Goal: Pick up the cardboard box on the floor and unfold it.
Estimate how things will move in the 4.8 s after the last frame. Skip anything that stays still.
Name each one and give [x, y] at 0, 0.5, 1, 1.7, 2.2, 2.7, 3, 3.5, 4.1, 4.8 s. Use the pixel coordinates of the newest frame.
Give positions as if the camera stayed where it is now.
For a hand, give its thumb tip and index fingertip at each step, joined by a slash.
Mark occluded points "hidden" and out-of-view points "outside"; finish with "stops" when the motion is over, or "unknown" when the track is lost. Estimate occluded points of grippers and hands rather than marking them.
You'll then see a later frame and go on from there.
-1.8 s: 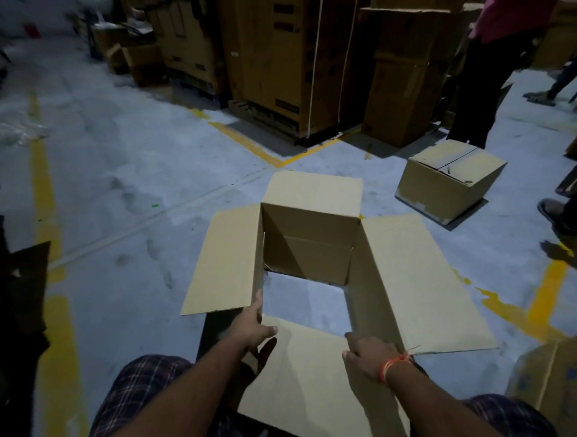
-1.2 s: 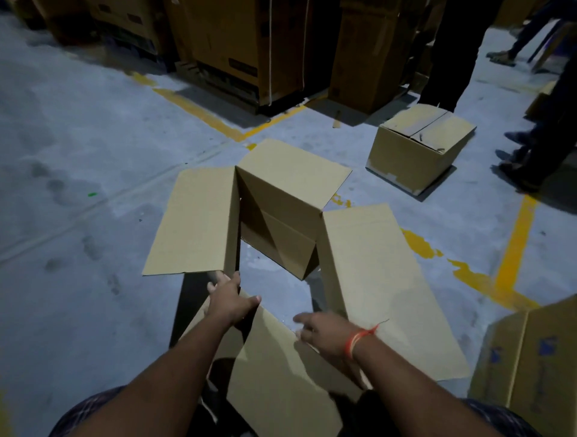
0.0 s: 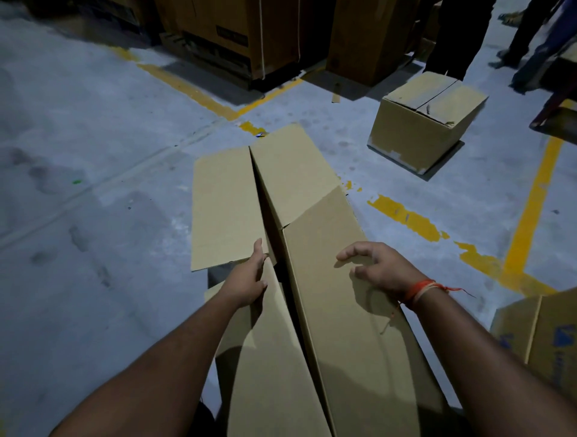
brown Flipkart cardboard box: [288, 288] [287, 289] [296, 277] [266, 279] [250, 297] [250, 310] [250, 313] [248, 309] [224, 267] outside
left hand: [264, 282]/[256, 237] [216, 258]/[178, 269] [224, 229]/[232, 232] [222, 222]/[237, 230] [215, 264]/[215, 256] [212, 302]/[201, 265] [197, 312]/[196, 273] [197, 312]/[192, 277] [165, 273]/[166, 238] unknown
right hand: [356, 272]/[342, 262] [354, 279]/[338, 265] [352, 260]/[329, 242] [263, 320]/[263, 251] [252, 326]/[253, 300] [297, 296]/[300, 280] [305, 294]/[310, 274] [294, 290]/[289, 269] [269, 239]/[260, 220] outside

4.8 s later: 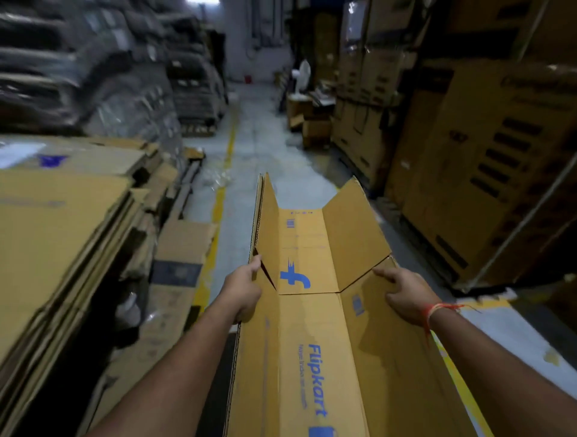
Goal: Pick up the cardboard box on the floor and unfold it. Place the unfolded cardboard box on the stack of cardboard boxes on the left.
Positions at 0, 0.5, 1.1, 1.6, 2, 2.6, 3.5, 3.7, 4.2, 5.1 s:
brown Flipkart cardboard box: [316, 320] [255, 169] outside outside outside outside outside hidden hidden hidden
left hand: [244, 290]/[257, 251] [144, 168]/[124, 118] outside outside outside outside [218, 254]/[225, 244] [302, 307]/[304, 291] outside unknown
right hand: [393, 298]/[375, 269] [291, 122]/[268, 98] [23, 129]/outside outside outside outside [245, 266]/[239, 260] [346, 325]/[341, 309] outside unknown

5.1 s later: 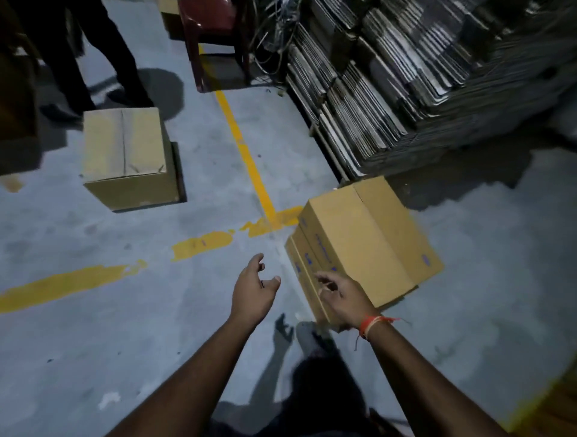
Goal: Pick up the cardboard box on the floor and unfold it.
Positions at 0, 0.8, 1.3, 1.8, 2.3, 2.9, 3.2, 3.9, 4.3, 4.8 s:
brown Flipkart cardboard box marked R13: [365, 239] [376, 239] [368, 239] [341, 249] [220, 367] [217, 421] outside [202, 413] [204, 419] outside
left hand: [278, 275]/[262, 252] [364, 251]/[339, 231] [360, 246]/[323, 234] [324, 256]/[285, 235] [206, 389]/[145, 404] outside outside outside outside outside
right hand: [323, 292]/[315, 278] [387, 247]/[399, 224] [388, 237]/[401, 216] [371, 252]/[383, 222] [250, 346]/[250, 300] [237, 395]/[224, 353] outside/[238, 392] [226, 388]/[214, 356] [223, 392]/[214, 356] [214, 400]/[212, 362]

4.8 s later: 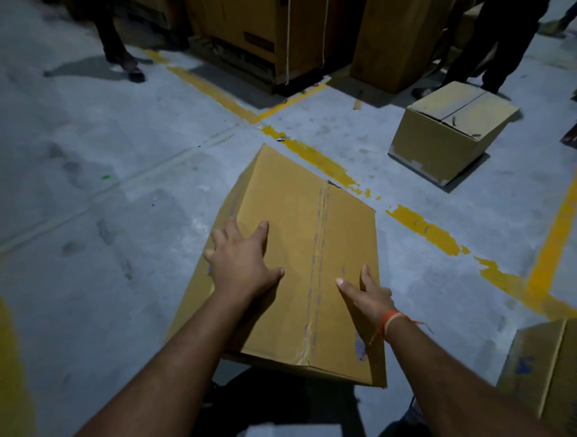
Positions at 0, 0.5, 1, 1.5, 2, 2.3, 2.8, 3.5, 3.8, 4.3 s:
brown Flipkart cardboard box marked R13: [293, 266] [311, 274] [349, 272] [267, 245] [281, 279] [312, 286] [316, 285] [321, 290] [322, 290] [320, 322]
left hand: [286, 269]/[264, 219] [320, 262]/[301, 231] [285, 268]/[290, 252] [202, 242]/[209, 215] [318, 250]/[301, 221] [307, 255]/[291, 253] [287, 262]/[268, 262] [285, 294]/[282, 301] [286, 312]/[280, 313] [306, 408]/[310, 404]
right hand: [336, 279]/[364, 265] [339, 280]/[355, 236] [400, 286]/[412, 246] [318, 271]/[335, 235] [351, 266]/[350, 264] [363, 260]/[380, 234] [367, 279]/[380, 264] [379, 293]/[381, 299] [379, 309]/[365, 290] [356, 407]/[338, 403]

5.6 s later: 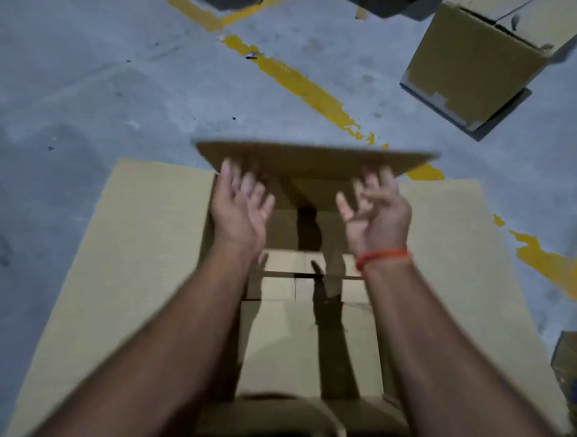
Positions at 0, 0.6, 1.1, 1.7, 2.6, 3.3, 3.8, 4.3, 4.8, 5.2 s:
brown Flipkart cardboard box marked R13: [302, 293] [300, 285] [300, 285] [260, 356] [254, 305] [264, 322] [253, 406] [261, 367] [292, 307] [294, 310]
left hand: [232, 163]/[244, 158] [236, 242]/[215, 185] [208, 280]/[207, 240] outside outside [47, 309]/[88, 223] outside outside/[26, 331] [217, 326]/[158, 267] [216, 318]/[142, 236]
right hand: [357, 189]/[373, 162] [328, 242]/[340, 195] [296, 369]/[303, 313] outside/[162, 433] [159, 253]/[181, 224] [260, 389]/[273, 294] outside outside outside/[261, 434] [510, 358]/[493, 307]

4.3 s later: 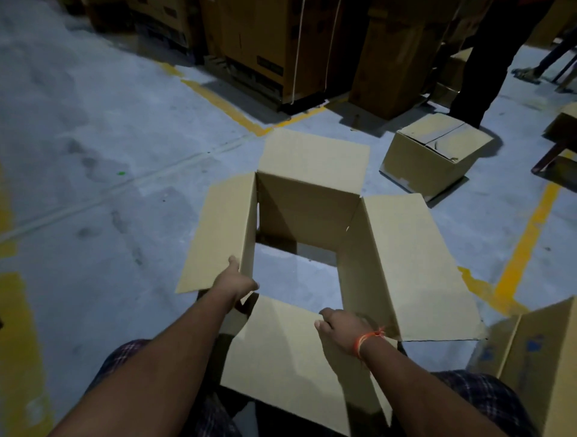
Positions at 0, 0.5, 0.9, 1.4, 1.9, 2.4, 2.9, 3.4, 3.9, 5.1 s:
brown Flipkart cardboard box marked R13: [307, 266] [315, 257] [316, 256] [314, 260] [303, 258] [302, 264] [313, 262] [314, 263] [316, 258] [316, 239]
left hand: [256, 285]/[229, 254] [286, 265]/[262, 245] [285, 263]/[259, 231] [277, 252]/[258, 229] [287, 259]/[257, 226] [244, 244]/[217, 258] [249, 246]/[250, 245] [257, 252]/[267, 274] [259, 243]/[262, 243] [297, 220]/[286, 178]
right hand: [319, 322]/[326, 324] [303, 299]/[303, 301] [385, 266]/[384, 255] [404, 270]/[403, 261] [363, 263]/[350, 250] [373, 263]/[360, 252] [369, 265]/[357, 250] [377, 264]/[365, 250] [375, 261]/[362, 249] [300, 273]/[300, 228]

